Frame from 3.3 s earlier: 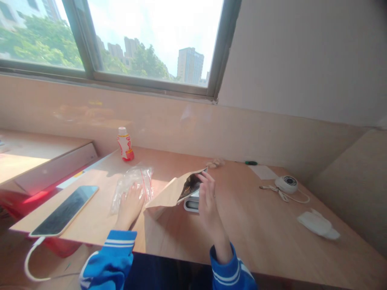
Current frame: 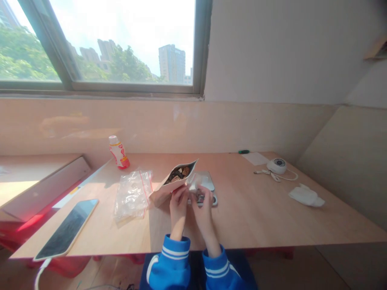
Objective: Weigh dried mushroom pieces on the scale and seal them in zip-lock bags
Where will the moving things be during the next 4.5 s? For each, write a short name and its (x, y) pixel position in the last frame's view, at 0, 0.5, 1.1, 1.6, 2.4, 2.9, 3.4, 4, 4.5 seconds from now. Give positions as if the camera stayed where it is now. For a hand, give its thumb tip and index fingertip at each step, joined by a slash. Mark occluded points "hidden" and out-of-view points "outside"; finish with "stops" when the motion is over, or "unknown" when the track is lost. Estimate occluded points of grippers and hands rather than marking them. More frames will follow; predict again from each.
clear zip-lock bag: (198, 190) (189, 199) (188, 204) (191, 195) (195, 200) (188, 195) (191, 198) (189, 203) (189, 201)
pale dried mushroom slice: hidden hidden hidden hidden hidden hidden (198, 190) (167, 168) (166, 163)
left hand: (187, 190)/(188, 186) (183, 193)/(186, 189) (190, 200)/(189, 192) (175, 194)/(175, 189) (182, 193)/(178, 182) (186, 198)/(182, 189) (182, 196)/(180, 190) stops
right hand: (195, 194)/(199, 187) (188, 194)/(188, 190) (191, 196)/(188, 193) (209, 190)/(208, 191) (205, 191)/(207, 187) (187, 195)/(184, 185) (195, 193)/(200, 184) (172, 169)/(172, 169) (175, 164)/(172, 166)

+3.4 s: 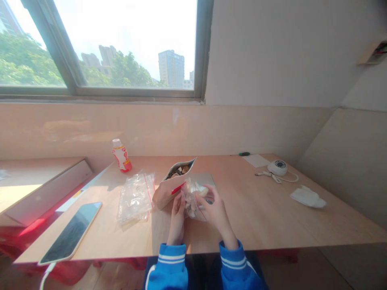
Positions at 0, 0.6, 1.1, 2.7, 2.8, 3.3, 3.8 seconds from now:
clear zip-lock bag: (195, 200) (193, 205) (192, 203) (188, 200) stops
pale dried mushroom slice: (201, 192) (172, 170) (171, 165) hidden hidden hidden hidden
pale dried mushroom slice: hidden hidden hidden hidden hidden (198, 166) (176, 163)
right hand: (199, 195)/(203, 185) (177, 171)/(177, 171) (179, 166)/(177, 168) (190, 203)/(190, 201) (190, 202)/(190, 200) (201, 167)/(203, 159) (181, 165)/(180, 159)

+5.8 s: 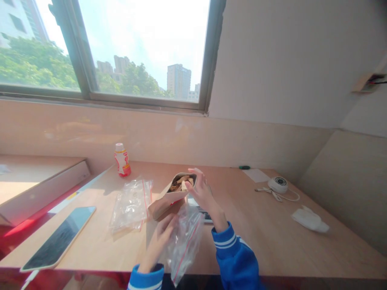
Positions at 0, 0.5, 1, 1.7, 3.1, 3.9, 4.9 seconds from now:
brown paper pouch: (169, 198) (167, 193) (164, 200) (166, 180) stops
clear zip-lock bag: (184, 240) (131, 193) (132, 196) (133, 200) (136, 210) stops
left hand: (176, 217)/(179, 218) (120, 185)/(122, 186) unknown
right hand: (188, 183)/(189, 171) (187, 194)/(184, 184) (181, 205)/(172, 196) (172, 194)/(166, 186) (228, 216)/(222, 215) (226, 207)/(223, 208) (226, 207)/(223, 207)

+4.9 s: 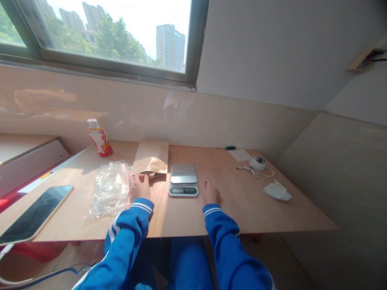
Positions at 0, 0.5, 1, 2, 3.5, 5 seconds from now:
dried mushroom pieces: hidden hidden (148, 177) (180, 170) stops
left hand: (146, 175)/(144, 177) (144, 178)/(141, 176) (151, 181)/(149, 181) (160, 177)/(157, 173) (156, 178)/(151, 179) (153, 182)/(150, 184)

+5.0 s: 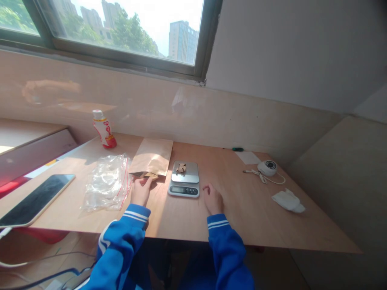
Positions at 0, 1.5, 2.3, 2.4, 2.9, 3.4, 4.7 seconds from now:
brown dried mushroom piece: (151, 176) (191, 175) (188, 173) stops
dried mushroom piece: hidden hidden hidden hidden (146, 178) (179, 175) (180, 173)
left hand: (153, 178)/(150, 180) (192, 176)/(190, 169) (145, 182)/(135, 176) (145, 181)/(135, 176) (148, 183)/(142, 180) (176, 181)/(176, 177) (158, 184)/(163, 185)

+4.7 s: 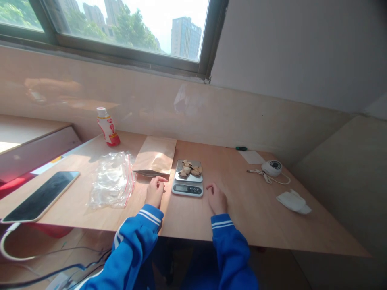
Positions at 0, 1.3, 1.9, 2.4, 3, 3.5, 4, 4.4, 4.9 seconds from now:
clear zip-lock bag: (112, 180) (116, 177) (201, 184) (192, 190) (190, 197) (182, 194) (180, 191) (178, 191) (179, 194)
brown dried mushroom piece: (196, 172) (196, 172) (196, 172) (196, 172) (196, 172) (193, 173) (190, 172) (179, 178) (185, 177)
left hand: (162, 183)/(167, 183) (128, 184)/(124, 175) (192, 207)/(201, 196) (194, 203)/(198, 197) (172, 195)/(171, 192) (168, 193)/(167, 192) (167, 190)/(166, 190) stops

